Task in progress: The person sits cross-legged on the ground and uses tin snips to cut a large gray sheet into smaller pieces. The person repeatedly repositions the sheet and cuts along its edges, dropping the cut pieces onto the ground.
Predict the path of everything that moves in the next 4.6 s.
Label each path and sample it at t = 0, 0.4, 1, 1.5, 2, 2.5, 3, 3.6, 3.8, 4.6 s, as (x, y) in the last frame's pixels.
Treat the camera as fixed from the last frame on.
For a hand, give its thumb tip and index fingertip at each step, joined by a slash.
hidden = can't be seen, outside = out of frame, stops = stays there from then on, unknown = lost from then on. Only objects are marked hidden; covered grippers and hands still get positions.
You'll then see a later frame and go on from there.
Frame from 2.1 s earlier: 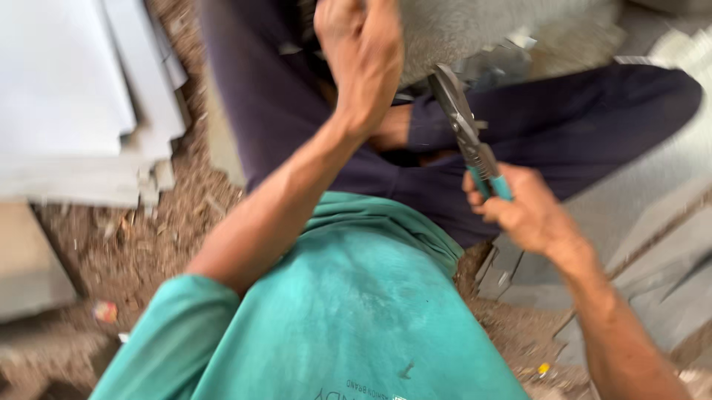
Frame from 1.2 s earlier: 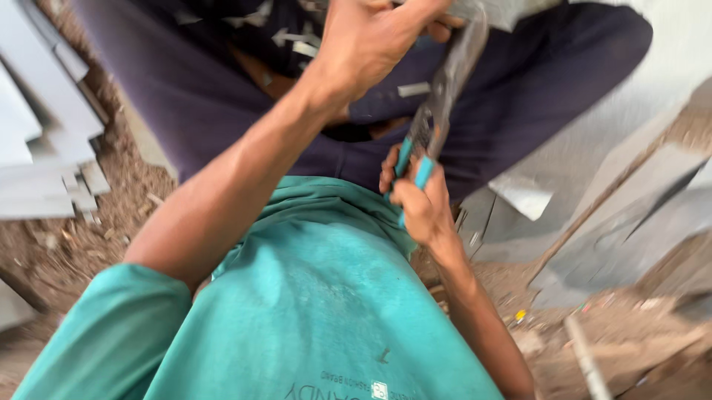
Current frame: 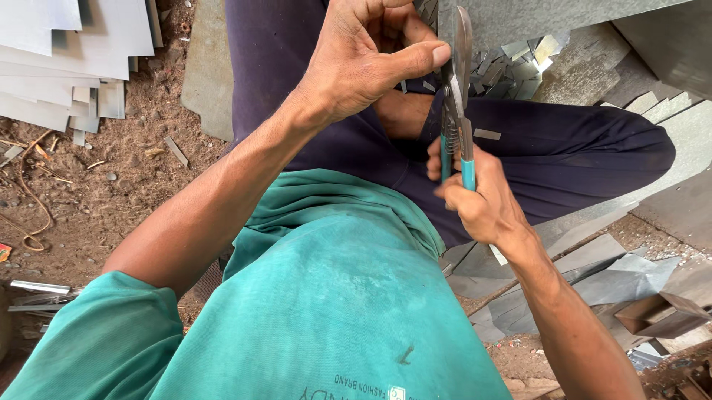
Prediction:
teal-handled tin snips: (456, 111) (462, 146) (484, 173) (498, 156) (464, 202) (485, 198) (451, 112) (450, 89) (450, 119) (471, 134)
gray galvanized metal sheet: (545, 17) (558, 15) outside outside (565, 0) outside outside outside outside outside
left hand: (443, 56)/(426, 49) (441, 25)/outside (579, 119)/(558, 117) (567, 110)/(553, 98) (559, 128)/(540, 115) (612, 116)/(597, 108) outside outside outside (520, 70)/(514, 60)
right hand: (452, 191)/(435, 156) (465, 203)/(459, 202) (440, 219)/(443, 177) (447, 195)/(442, 189) (442, 241)/(436, 234) (449, 244)/(443, 237) (427, 183)/(407, 150) (421, 155)/(414, 155) (437, 176)/(433, 163) (419, 188)/(414, 169)

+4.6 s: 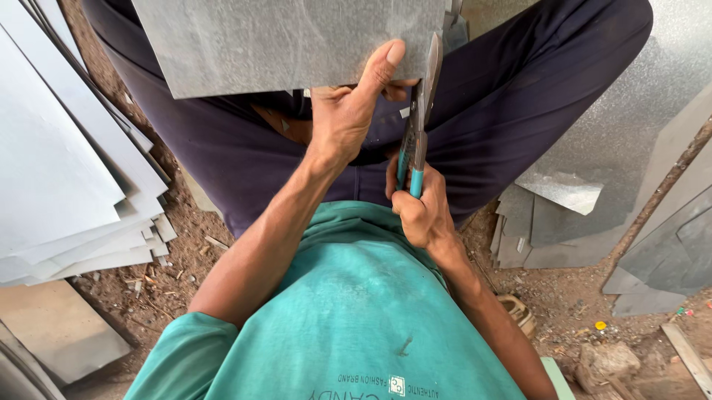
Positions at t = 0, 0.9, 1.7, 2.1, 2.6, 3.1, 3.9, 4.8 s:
teal-handled tin snips: (418, 124) (465, 133) (439, 128) (420, 141) (311, 142) (383, 139) (416, 164) (394, 187)
gray galvanized metal sheet: (295, 44) (278, 18) (342, 43) (341, 24) outside outside hidden (427, 22)
left hand: (389, 63)/(396, 49) (328, 48)/(338, 49) (432, 63)/(438, 65) (358, 53)/(366, 58) (214, 123)/(171, 77) (279, 126)/(264, 107) unknown
right hand: (393, 198)/(386, 181) (433, 208)/(421, 191) (406, 194)/(394, 175) (403, 213)/(389, 193) (348, 199)/(334, 172) (414, 197)/(408, 184) (436, 230)/(421, 203) (413, 240)/(410, 233)

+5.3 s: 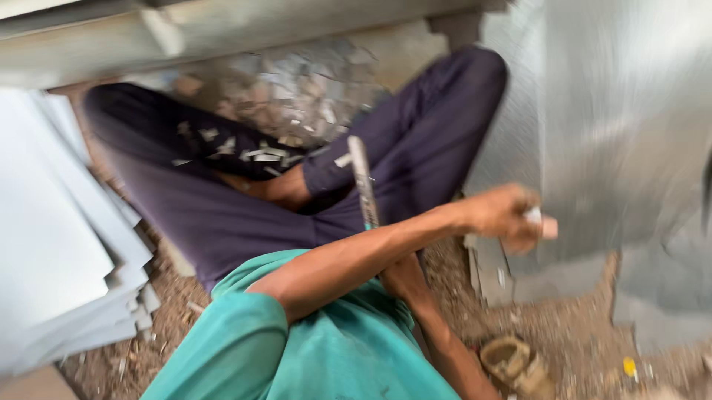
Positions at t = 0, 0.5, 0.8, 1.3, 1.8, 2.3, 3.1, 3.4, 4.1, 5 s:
teal-handled tin snips: (366, 198) (378, 196) (365, 194) (287, 182) (286, 180) (337, 171) (332, 156) (329, 150) (356, 168) (340, 193)
gray galvanized metal sheet: (617, 128) (531, 133) stops
gray galvanized metal sheet: hidden hidden (236, 17) (212, 71) (250, 63) (208, 142) (213, 148) (196, 145) (231, 123) (226, 130)
right hand: (373, 247)/(371, 250) (385, 245)/(381, 246) (367, 243)/(364, 243) (305, 240)/(298, 221) (302, 231)/(309, 230) (336, 237)/(326, 208) (332, 215)/(333, 212) (360, 189)/(366, 182) (346, 229)/(333, 204) (357, 242)/(345, 222)

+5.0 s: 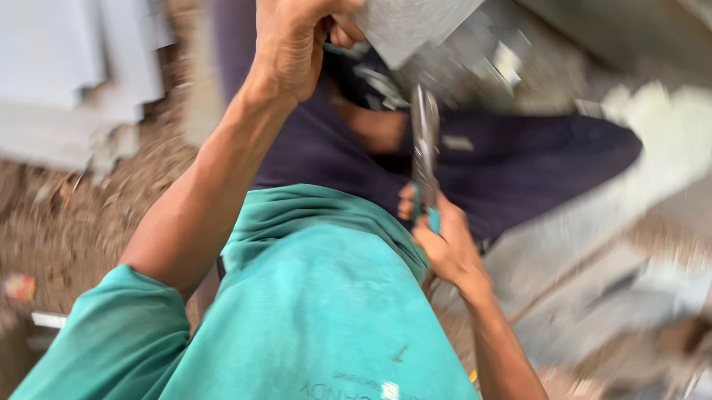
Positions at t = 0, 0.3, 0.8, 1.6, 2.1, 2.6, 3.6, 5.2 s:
teal-handled tin snips: (425, 167) (406, 104) (406, 91) (438, 176) (411, 156) (399, 115) (411, 135) (457, 176)
gray galvanized metal sheet: (412, 24) outside outside (435, 25) (475, 11) (512, 24) outside hidden
left hand: outside/(369, 8) (337, 43)/outside (347, 42)/outside (415, 90)/(406, 98) outside (363, 38)/(327, 22) outside unknown
right hand: (418, 225)/(404, 194) (415, 182)/(397, 151) (430, 165)/(425, 160) (435, 237)/(423, 217) (412, 221)/(399, 194) (400, 182)/(396, 177) (417, 192)/(408, 187) (461, 227)/(458, 226)

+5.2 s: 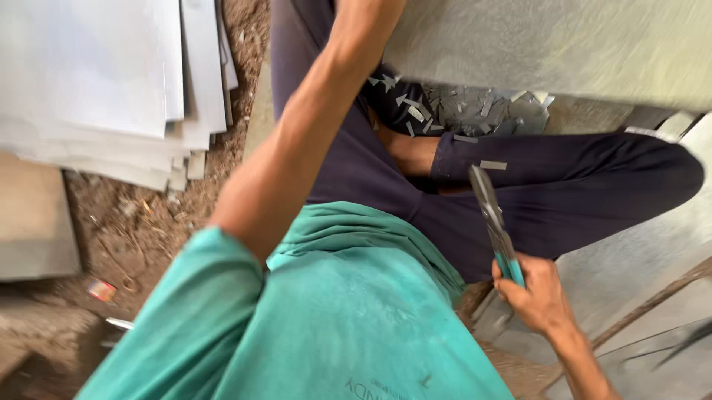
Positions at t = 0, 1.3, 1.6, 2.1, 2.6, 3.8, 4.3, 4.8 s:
teal-handled tin snips: (496, 228) (467, 178) (468, 178) (477, 209) (484, 196) (461, 175) (449, 182) (462, 200)
gray galvanized metal sheet: hidden (529, 117) (524, 118) (394, 66) (387, 68) (507, 91) (465, 88) (405, 41)
right hand: (502, 279)/(498, 278) (476, 234)/(468, 223) (479, 227)/(474, 229) (438, 257)/(433, 231) (447, 242)/(439, 232) (468, 242)/(445, 203) (465, 241)/(459, 236) (421, 239)/(420, 201)

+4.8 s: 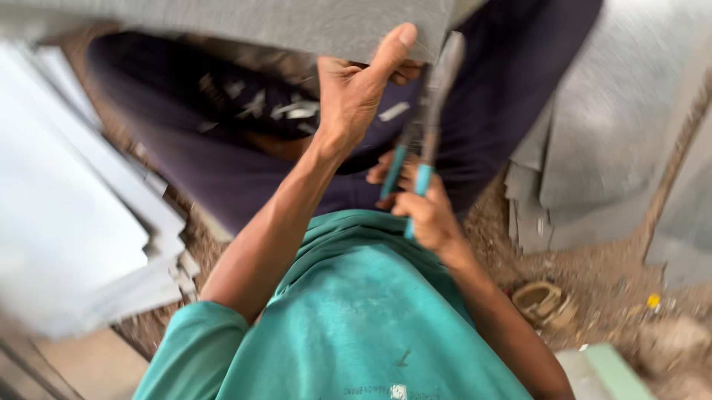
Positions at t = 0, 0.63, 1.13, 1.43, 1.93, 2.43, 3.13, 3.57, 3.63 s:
teal-handled tin snips: (425, 136) (431, 116) (432, 147) (421, 142) (423, 140) (414, 136) (390, 188) (412, 179) (397, 169)
gray galvanized metal sheet: (267, 24) outside (303, 2) outside (650, 107) (632, 105) stops
left hand: (402, 40)/(406, 38) (400, 30)/(398, 39) (399, 59)/(383, 46) (305, 2)/(300, 6) (672, 185)/(627, 167) outside (355, 141)/(372, 180) (382, 140)/(400, 171) (360, 124)/(387, 151)
right hand: (402, 201)/(385, 163) (422, 176)/(420, 171) (433, 206)/(425, 206) (424, 202)/(418, 201) (422, 191)/(413, 197) (412, 196)/(399, 190) (407, 175)/(399, 169) (406, 144)/(389, 143) (400, 151)/(379, 136)

